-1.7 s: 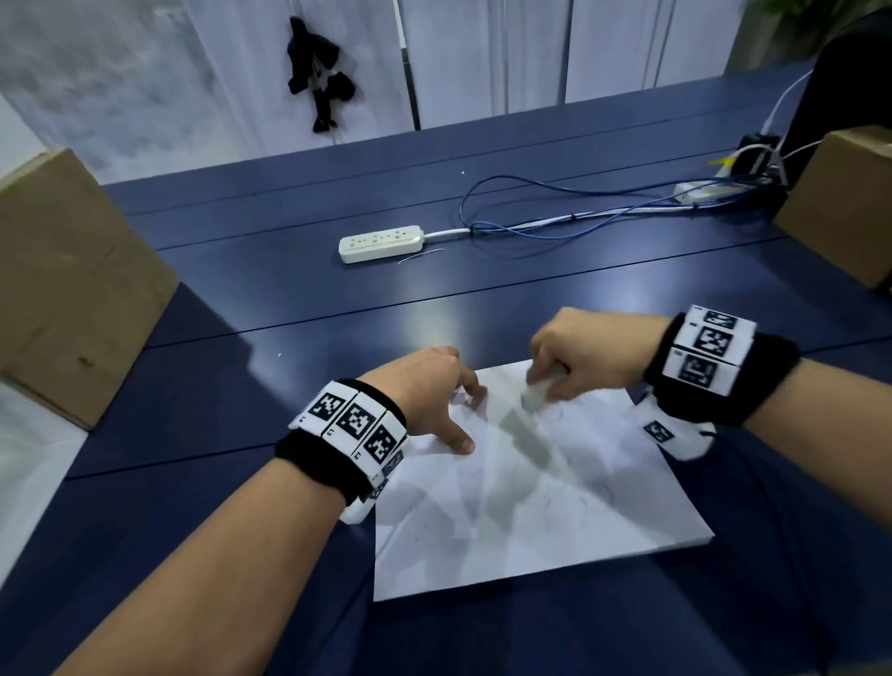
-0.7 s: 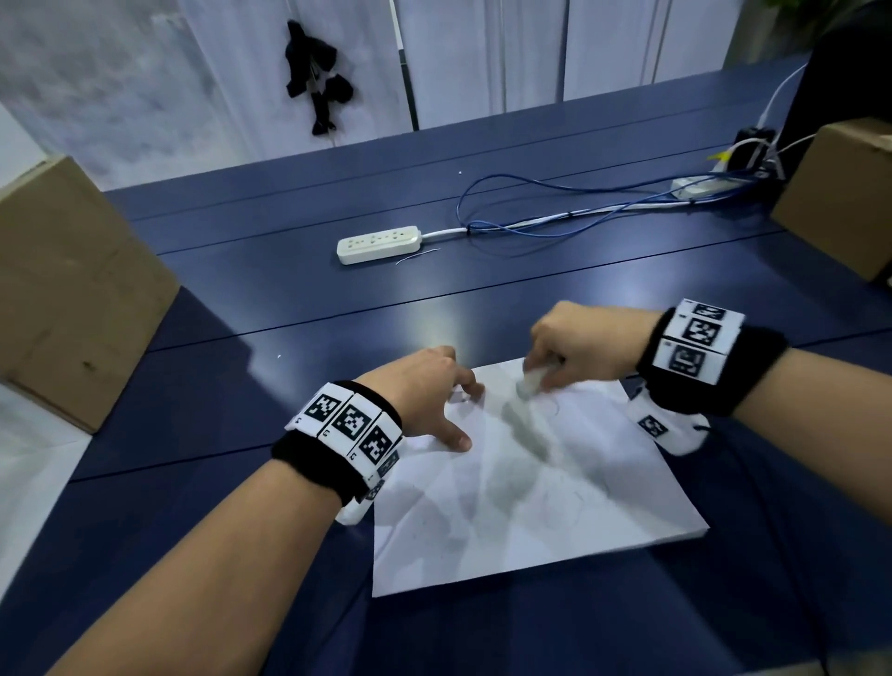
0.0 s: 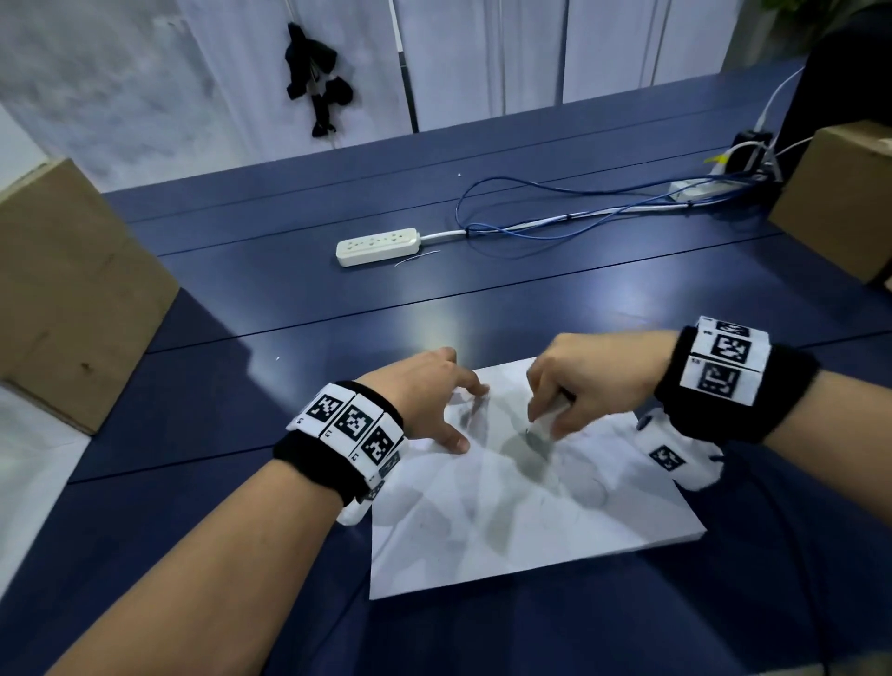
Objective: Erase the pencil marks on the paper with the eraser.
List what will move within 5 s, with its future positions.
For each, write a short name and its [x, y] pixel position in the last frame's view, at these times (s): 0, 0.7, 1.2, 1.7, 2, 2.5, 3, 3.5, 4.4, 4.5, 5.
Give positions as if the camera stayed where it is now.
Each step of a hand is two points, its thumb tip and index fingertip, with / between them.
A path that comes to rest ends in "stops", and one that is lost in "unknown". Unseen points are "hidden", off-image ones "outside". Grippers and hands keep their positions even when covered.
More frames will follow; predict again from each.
white eraser: [546, 421] [533, 404] [550, 421] [549, 403] [554, 423] [548, 411] [544, 366] [549, 364] [562, 399] [568, 419] [560, 373]
left hand: [466, 446]/[484, 387] [465, 449]/[482, 390] [492, 448]/[484, 391] stops
right hand: [550, 438]/[535, 427] [543, 410]/[542, 406] [549, 436]/[539, 427] [547, 415]/[537, 403] [555, 433]/[543, 422] [546, 424]/[537, 413] [537, 381]/[540, 376] [543, 375]/[543, 372] [560, 407]/[550, 400] [566, 428]/[552, 419] [552, 386]/[564, 382]

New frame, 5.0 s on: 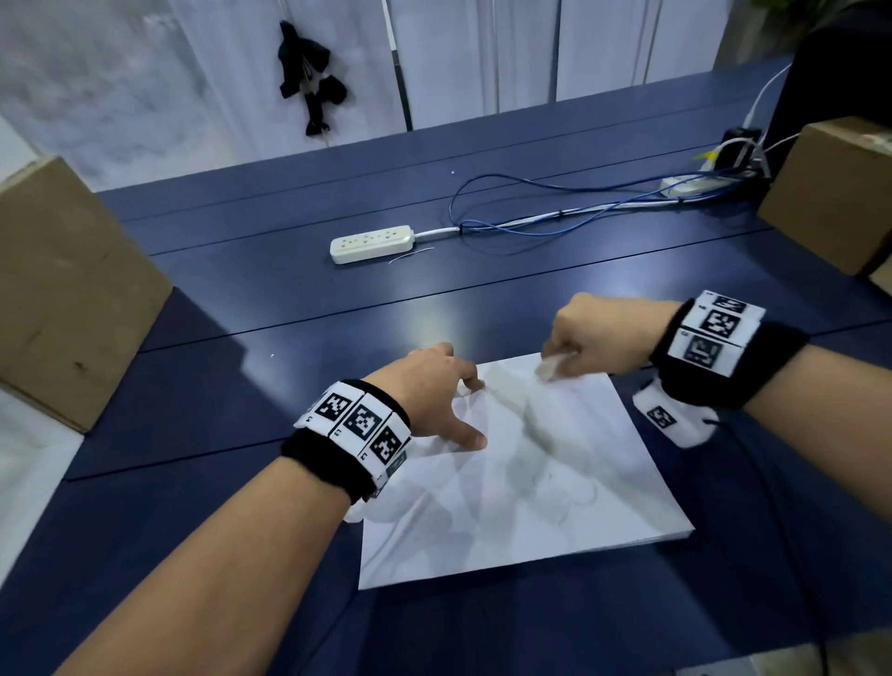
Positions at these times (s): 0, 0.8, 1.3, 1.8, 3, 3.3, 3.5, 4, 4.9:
white eraser: [552, 367] [548, 359] [542, 364] [565, 410] [561, 395] [560, 394] [562, 395] [519, 430] [506, 444]
left hand: [486, 440]/[478, 385] [485, 441]/[477, 385] [485, 440]/[477, 384] [483, 442]/[475, 385] [483, 442]/[475, 385] [484, 444]/[474, 385] [483, 442]/[475, 384] [469, 519]/[460, 438] [469, 521]/[461, 430]
right hand: [544, 380]/[557, 376] [538, 371]/[541, 365] [535, 372]/[542, 370] [564, 418]/[550, 409] [553, 401]/[550, 399] [558, 396]/[561, 395] [563, 399]/[557, 399] [510, 449]/[526, 423] [509, 453]/[506, 445]

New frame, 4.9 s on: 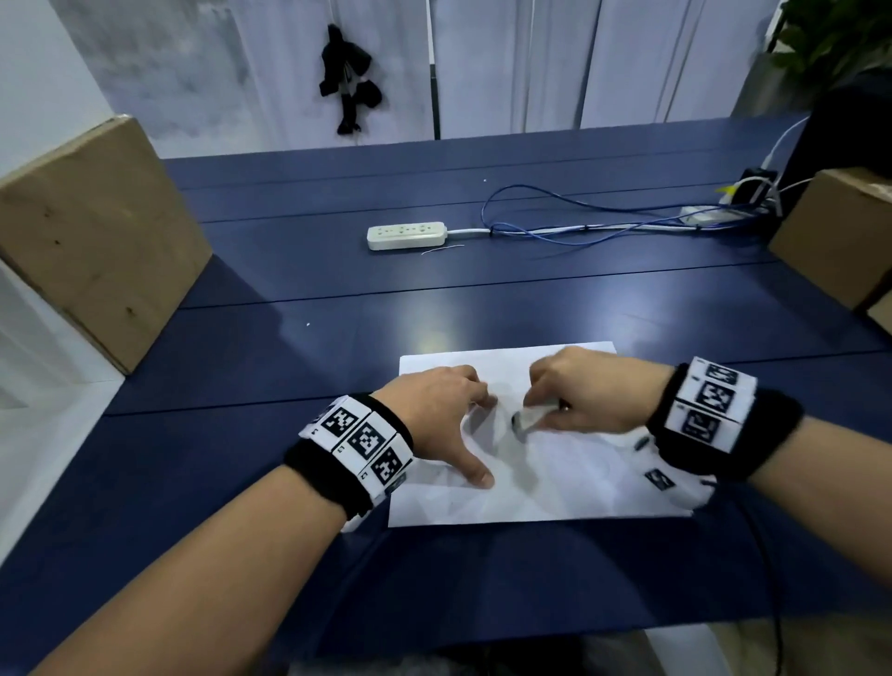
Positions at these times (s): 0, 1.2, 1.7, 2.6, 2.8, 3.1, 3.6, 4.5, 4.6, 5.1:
white eraser: [531, 418] [532, 441] [537, 396] [546, 424] [545, 442] [555, 481] [551, 454] [559, 400] [557, 415] [572, 479]
left hand: [493, 482]/[487, 405] [458, 495]/[454, 409] [459, 495]/[454, 411] [460, 495]/[454, 414] [460, 498]/[466, 409] [457, 497]/[477, 404] [457, 498]/[470, 411] stops
right hand: [534, 425]/[531, 420] [528, 448]/[537, 440] [526, 399]/[555, 396] [544, 425]/[585, 422] [543, 448]/[568, 447] [555, 485]/[572, 479] [545, 458]/[570, 449] [554, 414]/[577, 408] [556, 421]/[574, 416] [570, 481]/[583, 473]

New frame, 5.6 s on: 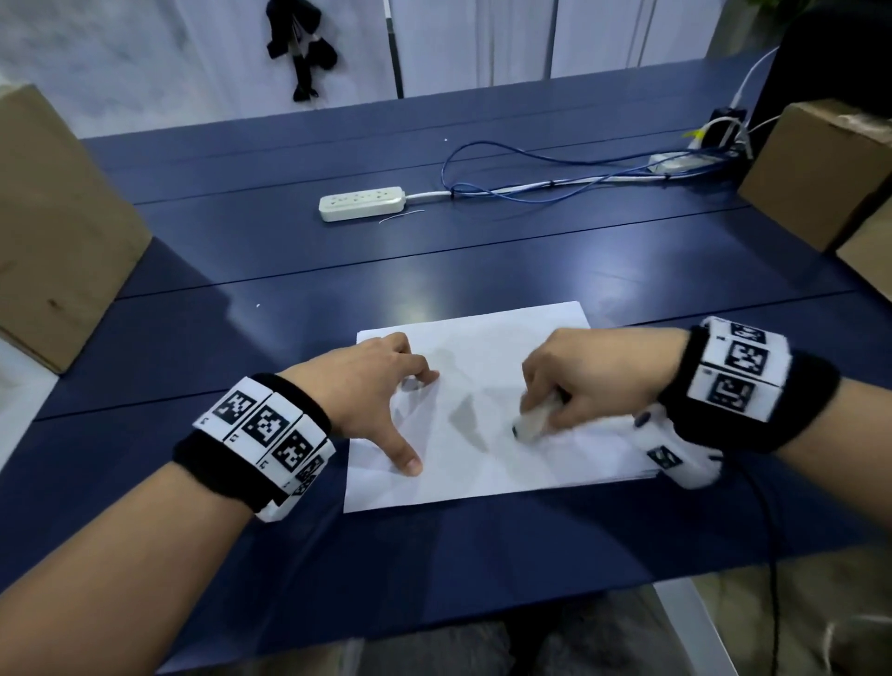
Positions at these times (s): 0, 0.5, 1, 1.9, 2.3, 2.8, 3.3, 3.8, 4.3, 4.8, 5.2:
white eraser: [534, 421] [527, 370] [526, 389] [542, 453] [542, 448] [558, 450] [534, 399] [534, 366] [534, 382] [548, 442] [552, 436]
left hand: [417, 475]/[425, 387] [418, 477]/[427, 387] [416, 476]/[449, 378] [465, 443]/[454, 392] [469, 441]/[476, 383] [469, 443]/[476, 382] [469, 441]/[474, 382] [469, 440]/[474, 380] [471, 439]/[477, 379] [481, 441]/[479, 381] [480, 441]/[478, 381]
right hand: [530, 432]/[532, 425] [520, 380]/[544, 378] [525, 397]/[544, 392] [546, 453]/[526, 448] [551, 453]/[536, 447] [564, 462]/[542, 454] [537, 411]/[532, 404] [528, 376]/[559, 376] [537, 392]/[540, 388] [551, 447]/[530, 439] [556, 439]/[538, 432]

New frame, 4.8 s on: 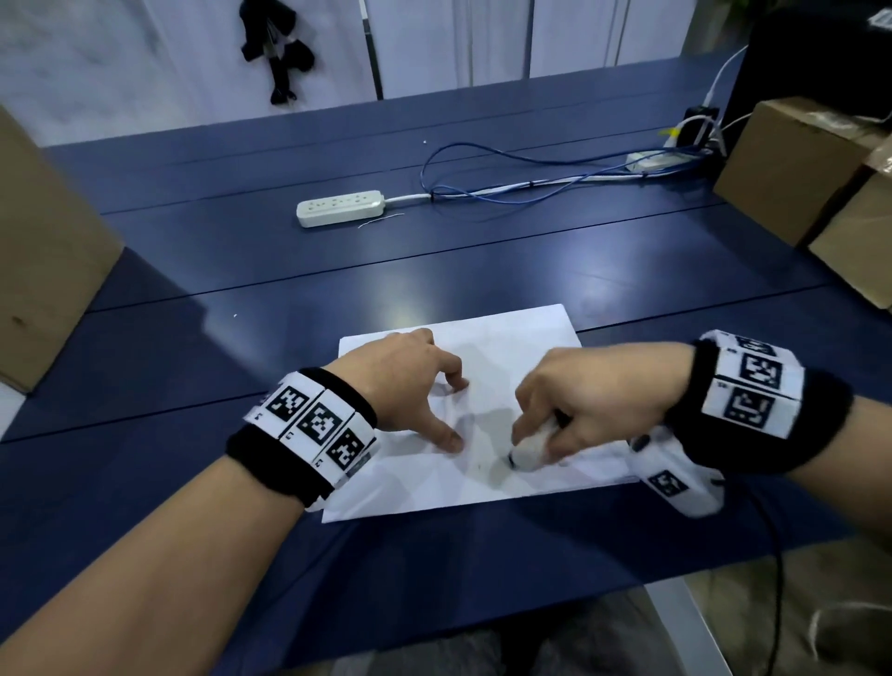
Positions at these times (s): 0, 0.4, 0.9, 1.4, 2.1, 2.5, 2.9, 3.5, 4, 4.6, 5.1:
white eraser: [532, 447] [536, 442] [543, 450] [522, 402] [547, 448] [533, 427] [531, 388] [552, 442] [532, 399] [527, 376] [553, 439]
right hand: [535, 453]/[514, 445] [540, 445]/[522, 437] [547, 467]/[521, 456] [529, 406]/[526, 405] [550, 452]/[527, 444] [541, 431]/[522, 423] [540, 391]/[551, 388] [556, 452]/[534, 444] [540, 406]/[533, 404] [535, 382]/[550, 380] [560, 439]/[542, 433]

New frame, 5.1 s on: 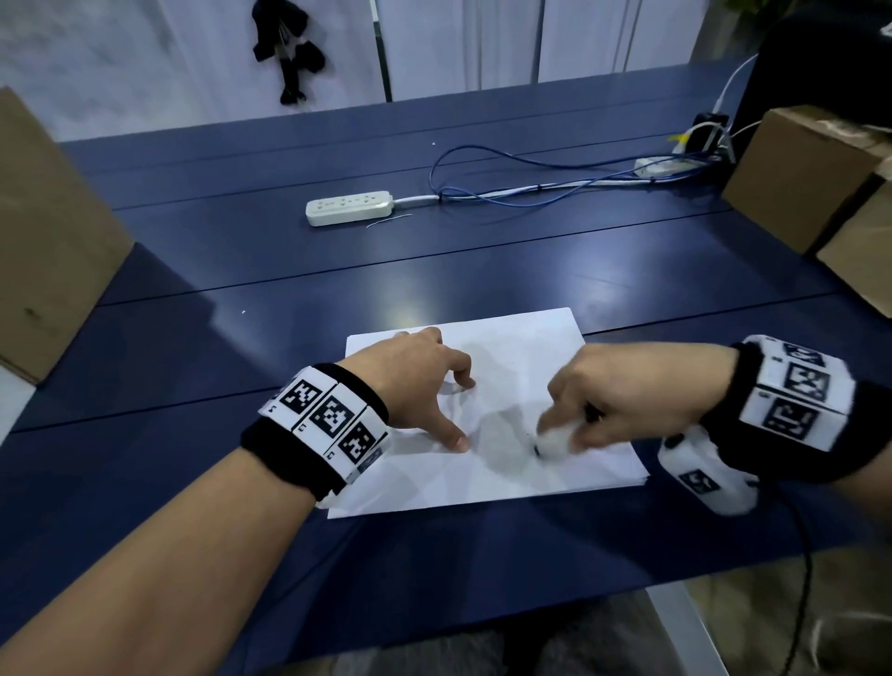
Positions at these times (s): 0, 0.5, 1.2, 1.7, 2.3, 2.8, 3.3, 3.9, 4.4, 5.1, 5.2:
white eraser: [557, 440] [553, 453] [545, 396] [561, 451] [550, 397] [555, 372] [562, 403] [569, 437] [567, 381] [583, 442] [565, 380]
right hand: [565, 440]/[547, 434] [561, 465]/[535, 461] [553, 401]/[561, 398] [563, 447]/[540, 441] [558, 404]/[549, 402] [558, 379]/[565, 376] [570, 409]/[565, 403] [580, 443]/[567, 434] [573, 393]/[579, 391] [589, 448]/[557, 440] [566, 393]/[569, 390]

